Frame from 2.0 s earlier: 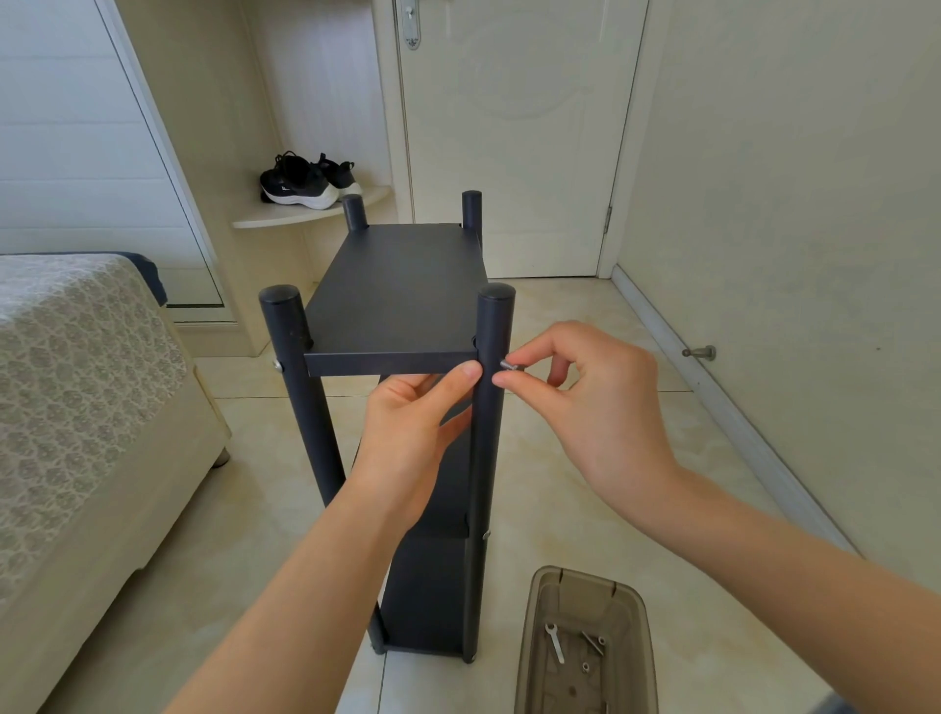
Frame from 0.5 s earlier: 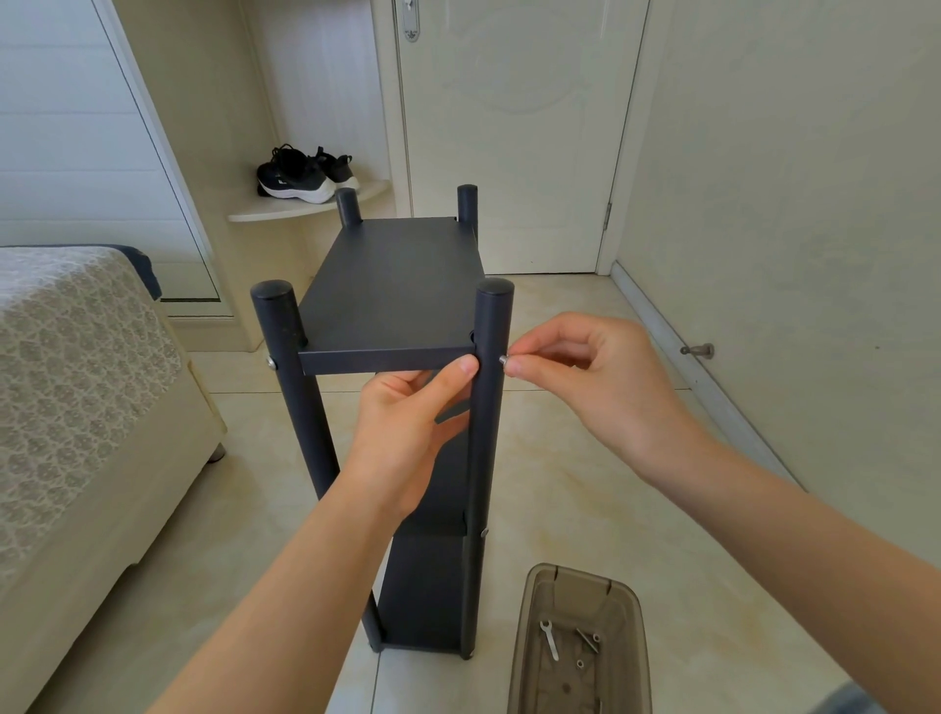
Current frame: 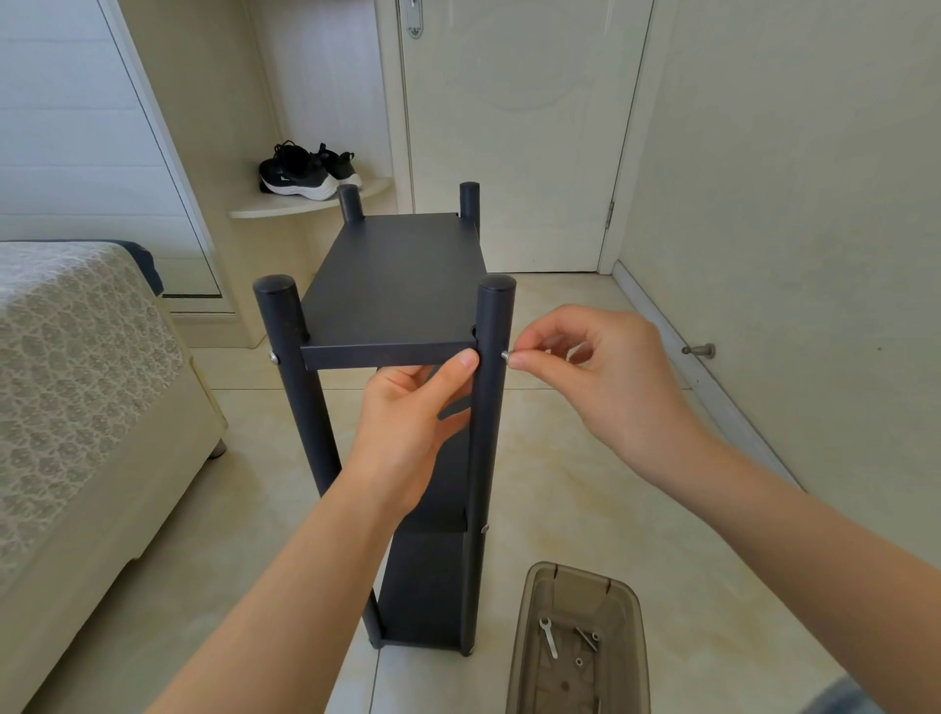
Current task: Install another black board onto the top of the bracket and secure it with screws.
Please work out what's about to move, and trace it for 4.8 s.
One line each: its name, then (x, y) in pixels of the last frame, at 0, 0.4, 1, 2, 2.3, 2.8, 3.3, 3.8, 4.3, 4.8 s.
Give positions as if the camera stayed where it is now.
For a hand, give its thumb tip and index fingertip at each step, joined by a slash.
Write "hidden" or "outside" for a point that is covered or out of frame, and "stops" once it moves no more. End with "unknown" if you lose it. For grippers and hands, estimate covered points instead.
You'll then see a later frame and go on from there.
right hand: (508, 353)/(513, 353) (499, 350)/(505, 349) (511, 353)/(515, 350) (505, 358)/(513, 346) (508, 361)/(513, 346) (501, 360)/(512, 350) (509, 361)/(514, 348) (505, 359)/(515, 351) (505, 365)/(512, 355) (488, 361)/(493, 295)

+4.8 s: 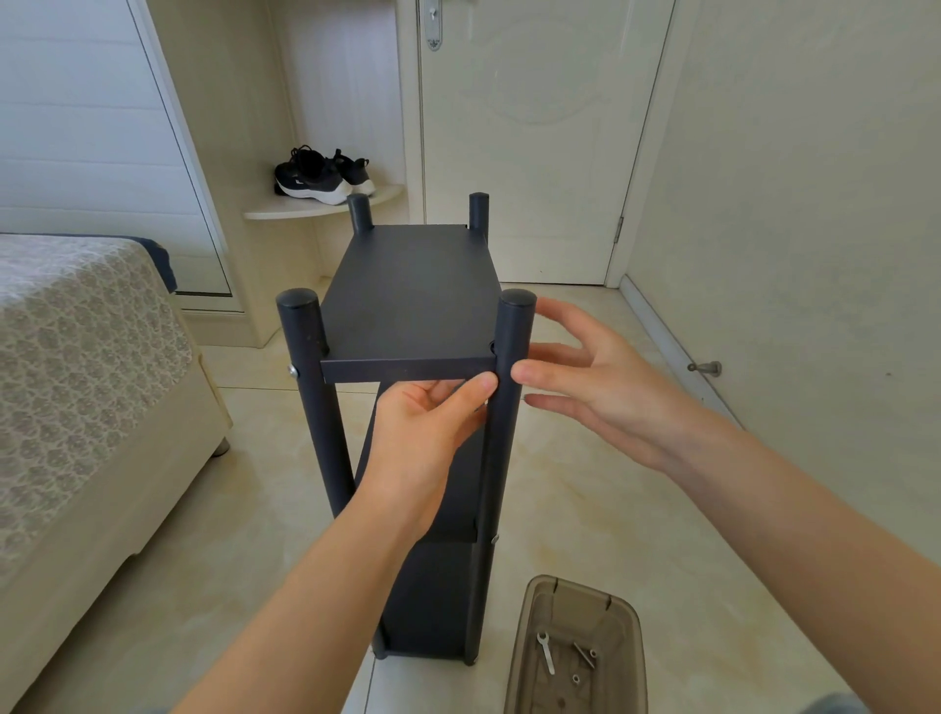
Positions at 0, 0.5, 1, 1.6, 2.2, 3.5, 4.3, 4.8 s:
black three-tier shelf rack: (422, 430) (412, 433) (406, 431) (402, 431) (406, 431) (440, 400) (398, 432) (302, 435)
left hand: (491, 378)/(501, 379) (504, 402)/(454, 339) (501, 371)/(469, 345) (494, 365)/(458, 325) (488, 356)/(450, 326) (501, 358)/(460, 357) (471, 353)/(435, 329) (287, 305)/(290, 307)
right hand: (504, 373)/(510, 308) (489, 380)/(479, 330) (504, 311)/(498, 301) (476, 330)/(452, 342) (553, 499)/(548, 511) (590, 605)/(582, 610) (497, 461)/(495, 459) (368, 417)/(352, 432)

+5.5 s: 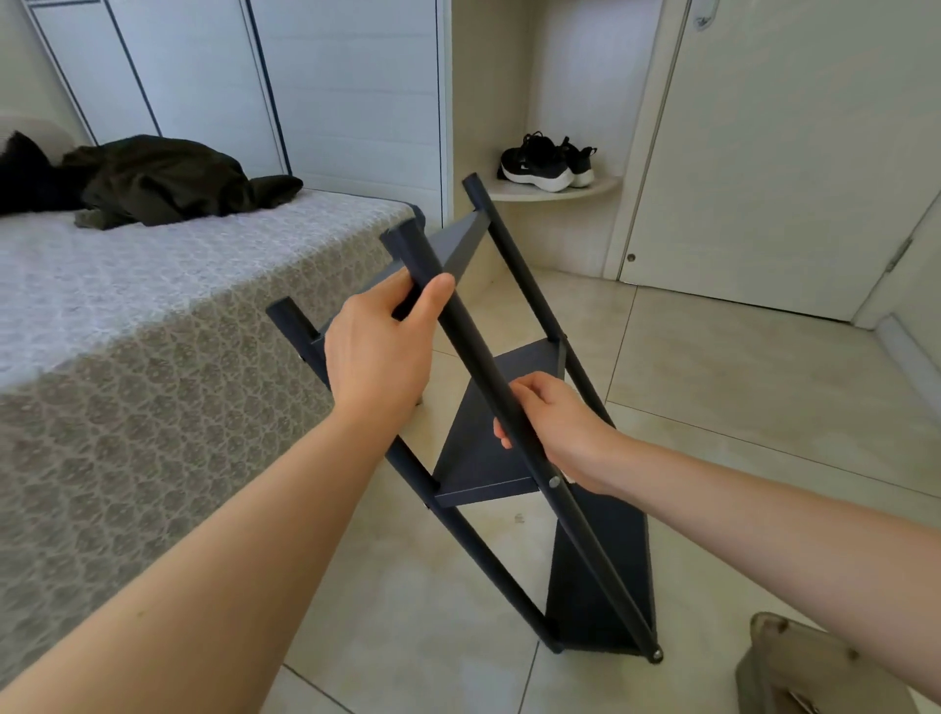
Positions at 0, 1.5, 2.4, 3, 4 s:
black three-tier shelf rack: (493, 427) (510, 510) (513, 520) (517, 517) (508, 513)
small metal nut: hidden (482, 546) (496, 586) (497, 590) hidden
left hand: (441, 271)/(445, 314) (387, 585)/(392, 575) (401, 641)/(399, 559) (406, 634)/(416, 577) (407, 637)/(416, 578)
right hand: (511, 382)/(494, 395) (491, 541)/(492, 547) (502, 586)/(505, 591) (499, 592)/(501, 601) (404, 619)/(398, 630)

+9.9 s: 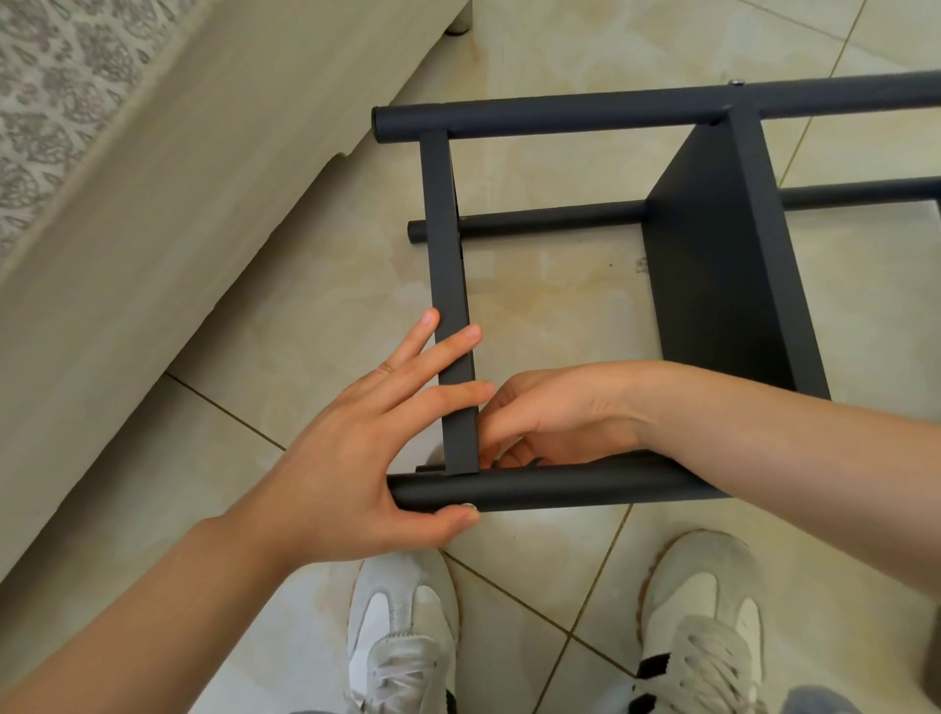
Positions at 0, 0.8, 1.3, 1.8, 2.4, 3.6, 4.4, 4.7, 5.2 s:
black three-tier shelf rack: (720, 280) (720, 281) (722, 292) (744, 327) (790, 313) hidden hidden hidden hidden
left hand: (479, 505)/(496, 389) (479, 505)/(496, 391) (475, 507)/(492, 379) (488, 509)/(418, 409) (491, 480)/(437, 383) unknown
right hand: (463, 461)/(452, 475) (462, 463)/(462, 476) (469, 432)/(467, 466) (537, 470)/(523, 467) (611, 478)/(571, 426) unknown

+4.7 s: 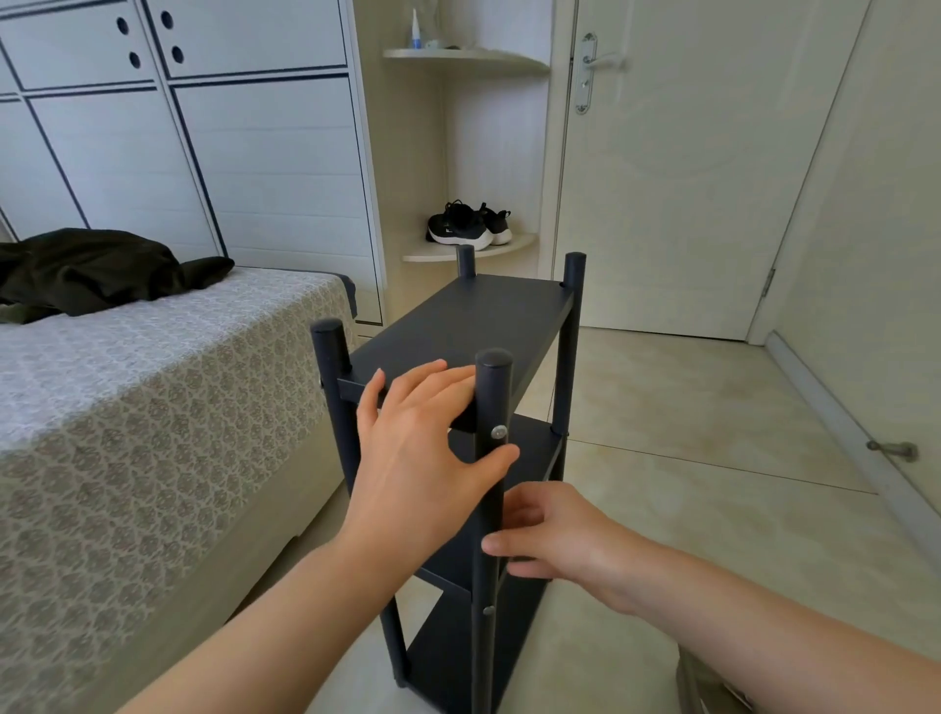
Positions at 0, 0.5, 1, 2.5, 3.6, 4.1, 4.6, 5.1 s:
black three-tier shelf rack: (470, 498) (458, 491) (463, 499) (510, 473) (527, 480) (536, 479) (540, 480) (532, 482)
silver screw: (500, 431) (446, 445) (389, 468) hidden hidden hidden hidden hidden
left hand: (510, 450)/(492, 392) (460, 454)/(462, 411) (413, 485)/(432, 407) (371, 353)/(358, 339) (618, 374)/(613, 404) (623, 388)/(620, 399) (619, 384)/(613, 383) (613, 382)/(630, 394)
right hand: (478, 545)/(482, 515) (557, 442)/(580, 430) (585, 389)/(606, 369) (622, 480)/(620, 458) (618, 488)/(607, 450) (629, 475)/(612, 467) (635, 494)/(627, 492) outside/(741, 713)

